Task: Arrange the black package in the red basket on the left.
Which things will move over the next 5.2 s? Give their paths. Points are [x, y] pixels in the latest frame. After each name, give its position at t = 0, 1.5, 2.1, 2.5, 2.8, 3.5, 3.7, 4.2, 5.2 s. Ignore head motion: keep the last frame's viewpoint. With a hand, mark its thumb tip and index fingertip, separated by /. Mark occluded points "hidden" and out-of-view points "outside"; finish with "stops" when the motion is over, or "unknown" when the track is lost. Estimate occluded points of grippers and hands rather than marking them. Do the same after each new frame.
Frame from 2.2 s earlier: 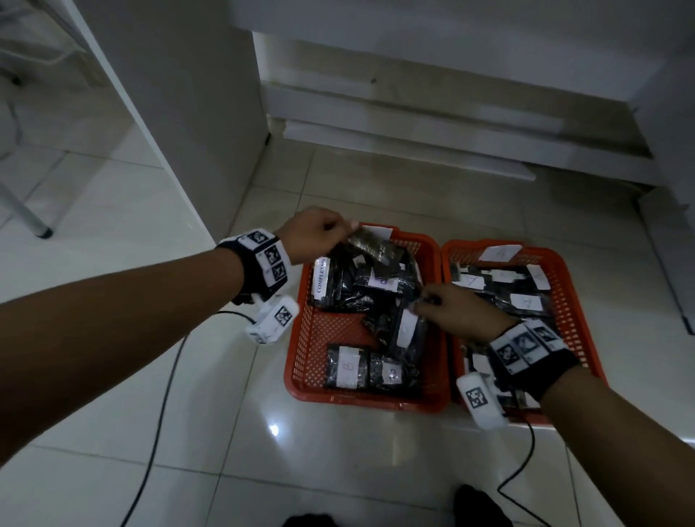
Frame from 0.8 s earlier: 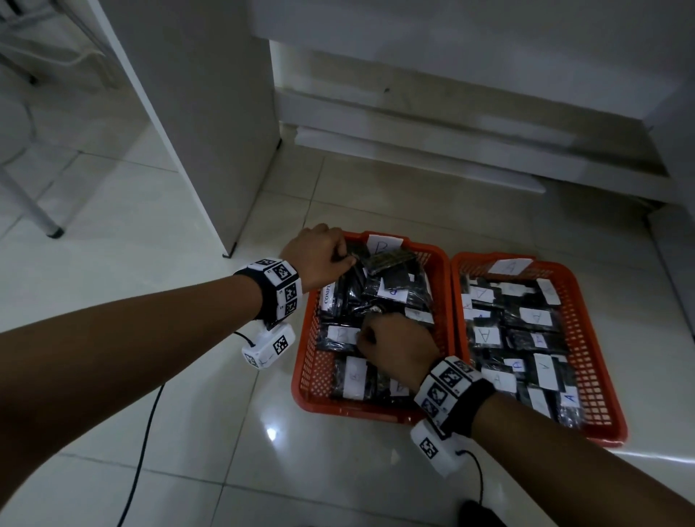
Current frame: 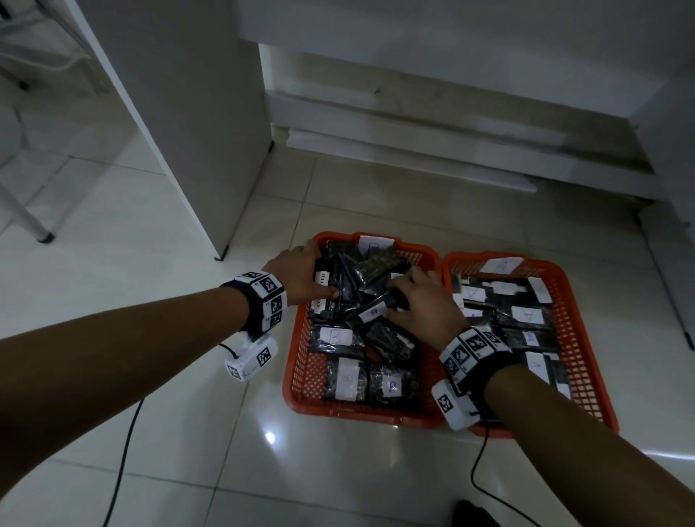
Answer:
black package labelled B: [375, 312] [377, 311] [382, 314] [382, 314] [378, 310] [369, 300] [348, 361] [345, 369] [346, 369]
black package with narrow label: hidden [325, 331] [325, 361] [317, 365] stops
left hand: [342, 294]/[319, 255] [325, 313]/[332, 293] [325, 263]/[323, 257] [320, 272]/[325, 270] [323, 271]/[327, 272] [316, 244]/[312, 247] [310, 241]/[306, 244] [320, 250]/[318, 250] [353, 262]/[347, 238]
right hand: [385, 310]/[390, 287] [391, 312]/[392, 278] [336, 347]/[337, 332] [324, 349]/[329, 333] [349, 319]/[353, 319] [380, 303]/[386, 305] [358, 371]/[368, 366] [344, 367]/[367, 372] [415, 301]/[428, 309]

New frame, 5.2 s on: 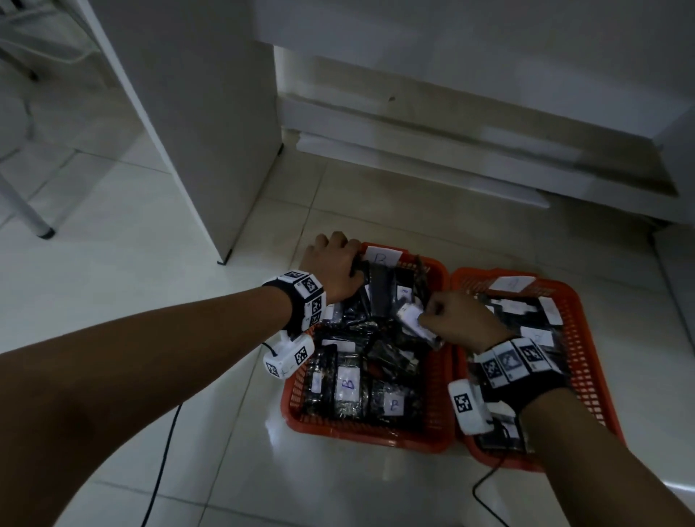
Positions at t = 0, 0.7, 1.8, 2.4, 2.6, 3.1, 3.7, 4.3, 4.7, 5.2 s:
black package labelled B: [415, 322] hidden [415, 346] [415, 346] [415, 346] [415, 346] [415, 346] [412, 347] [411, 347] [395, 349]
black package labelled B: hidden hidden [348, 252] [355, 254] [371, 283] [390, 360] [341, 401] [380, 409] stops
left hand: [360, 274]/[355, 248] [341, 278]/[337, 245] [338, 246]/[336, 243] [346, 220]/[343, 220] [357, 253]/[360, 252] [367, 329]/[380, 330] [354, 329]/[362, 328] [376, 309]/[373, 301] [324, 287]/[320, 259] [319, 276]/[315, 251]
right hand: [422, 318]/[436, 327] [354, 281]/[362, 259] [406, 273]/[401, 276] [398, 266]/[402, 257] [385, 272]/[369, 286] [408, 355]/[397, 352] [355, 404]/[355, 373] [395, 375]/[408, 370] [413, 347]/[428, 352] [396, 344]/[406, 348]

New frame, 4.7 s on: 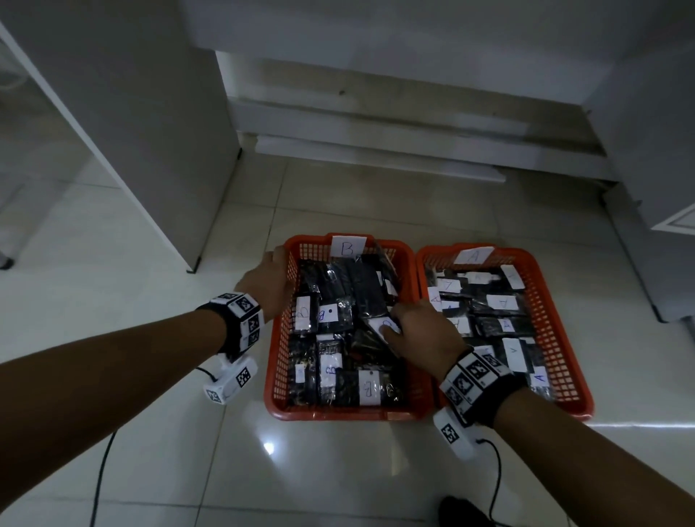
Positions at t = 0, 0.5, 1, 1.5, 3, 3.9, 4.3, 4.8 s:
black package labelled B: [382, 327] [367, 330] [356, 304] [310, 274] [289, 240] [301, 236] [291, 237] [295, 240]
black package with wide label: hidden hidden hidden hidden [321, 378] [348, 351] [360, 337] [358, 366]
left hand: [293, 281]/[286, 255] [287, 271]/[280, 247] [353, 279]/[349, 279] [306, 243]/[303, 255] [275, 210]/[270, 228] [289, 208]/[284, 225] [281, 210]/[275, 227] [284, 211]/[277, 228]
right hand: [383, 326]/[398, 329] [367, 326]/[377, 328] [359, 304]/[364, 305] [381, 279]/[389, 259] [346, 344]/[352, 324] [364, 349]/[362, 337] [379, 338]/[374, 317] [379, 360]/[371, 343]

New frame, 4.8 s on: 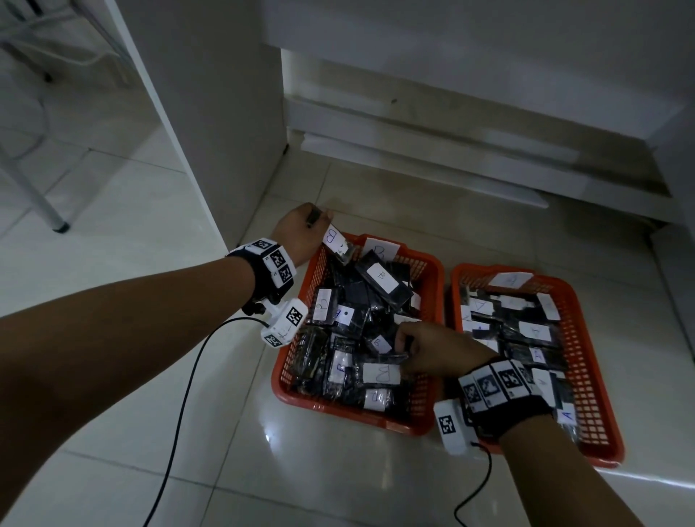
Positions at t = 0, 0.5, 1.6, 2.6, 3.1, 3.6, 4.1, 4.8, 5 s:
black package labelled B: [336, 241] [337, 242] [322, 239] [313, 236] [323, 236] [325, 239] [321, 235] [325, 241] [321, 244]
black package with wide label: [381, 374] [357, 390] stops
small black package labelled B: [380, 344] [380, 344] [380, 344] [379, 345] [393, 334] [391, 332] [388, 334] [323, 378] [323, 378]
left hand: [330, 211]/[321, 227] [332, 212]/[323, 227] [316, 208]/[308, 225] [305, 208]/[298, 222] [314, 208]/[308, 223] [317, 208]/[310, 223] [314, 206]/[307, 221] [319, 211]/[312, 228] [316, 214]/[308, 231]
right hand: [405, 371]/[399, 353] [403, 338]/[403, 310] [401, 340]/[404, 320] [391, 343]/[406, 340] [404, 329]/[409, 337] [404, 337]/[408, 337] [398, 335]/[402, 322] [359, 330]/[369, 326] [396, 309]/[405, 280]

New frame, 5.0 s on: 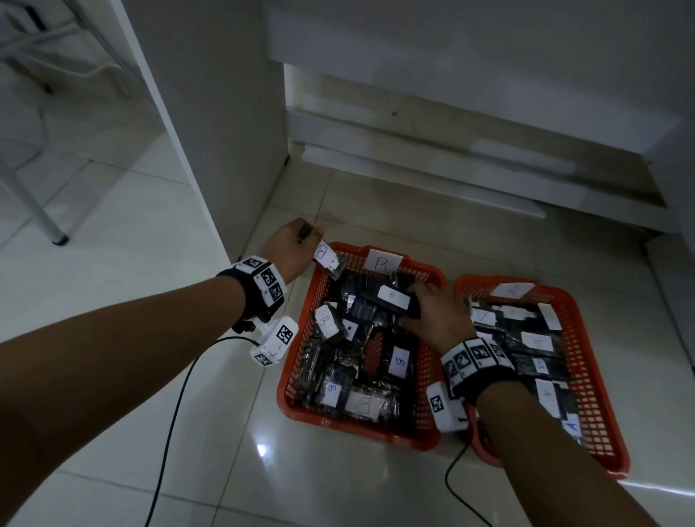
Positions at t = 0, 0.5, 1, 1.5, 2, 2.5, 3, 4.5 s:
black package labelled B: [326, 256] [316, 252] [327, 253] [318, 251] [323, 248] [347, 255] [341, 257] [337, 259]
flat black package with white label: [393, 297] [357, 274] [363, 274] stops
black package with wide label: [364, 404] [364, 404] [364, 404] [364, 404] [364, 404] [364, 404] [365, 405] [380, 348]
plain black package: hidden hidden [380, 303] [394, 271] [349, 293] stops
left hand: [321, 227]/[313, 243] [308, 223]/[302, 238] [319, 223]/[314, 238] [310, 222]/[306, 237] [314, 220]/[309, 235] [343, 225]/[336, 240] [335, 226]/[328, 240] [333, 230]/[326, 244]
right hand: [401, 321]/[409, 292] [383, 291]/[391, 275] [375, 312]/[381, 319] [407, 278]/[411, 284] [377, 345]/[380, 340] [386, 395]/[384, 389] [377, 411]/[376, 386] [390, 354]/[394, 347]

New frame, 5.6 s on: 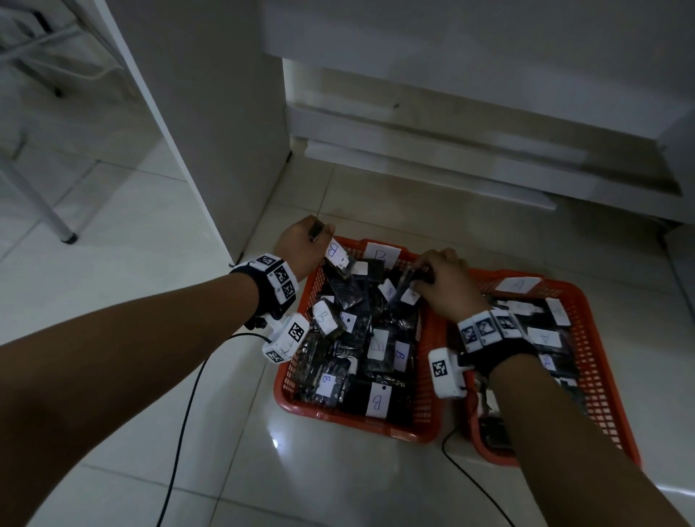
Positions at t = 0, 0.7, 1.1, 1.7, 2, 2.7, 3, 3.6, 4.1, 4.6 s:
black package labelled B: [337, 254] [347, 250] [318, 252] [333, 338] [329, 344] stops
small black package with white label: [409, 296] [368, 372] [368, 372] [368, 372] [368, 372] [368, 372] [368, 372] hidden hidden hidden
black package with white band: hidden hidden hidden [392, 283] [385, 277] [337, 265] [330, 248] [330, 254] [331, 256] [324, 249]
black package labelled B: hidden hidden hidden hidden hidden [402, 291] [381, 330] [360, 365] stops
black package with white label: hidden hidden hidden hidden hidden hidden hidden [403, 292] [403, 292] [396, 324]
left hand: [330, 224]/[323, 239] [340, 220]/[334, 234] [312, 222]/[305, 238] [343, 315]/[339, 317] [370, 268]/[359, 266] [329, 242]/[319, 252] [317, 226]/[307, 237] [317, 232]/[308, 242] [319, 234]/[310, 244] [312, 226]/[303, 239]
right hand: [415, 286]/[416, 272] [404, 302]/[395, 289] [396, 300]/[379, 265] [398, 278]/[394, 272] [396, 285]/[399, 281] [416, 325]/[406, 307] [383, 306]/[381, 309] [405, 299]/[412, 292] [405, 300]/[416, 291] [405, 354]/[400, 320]

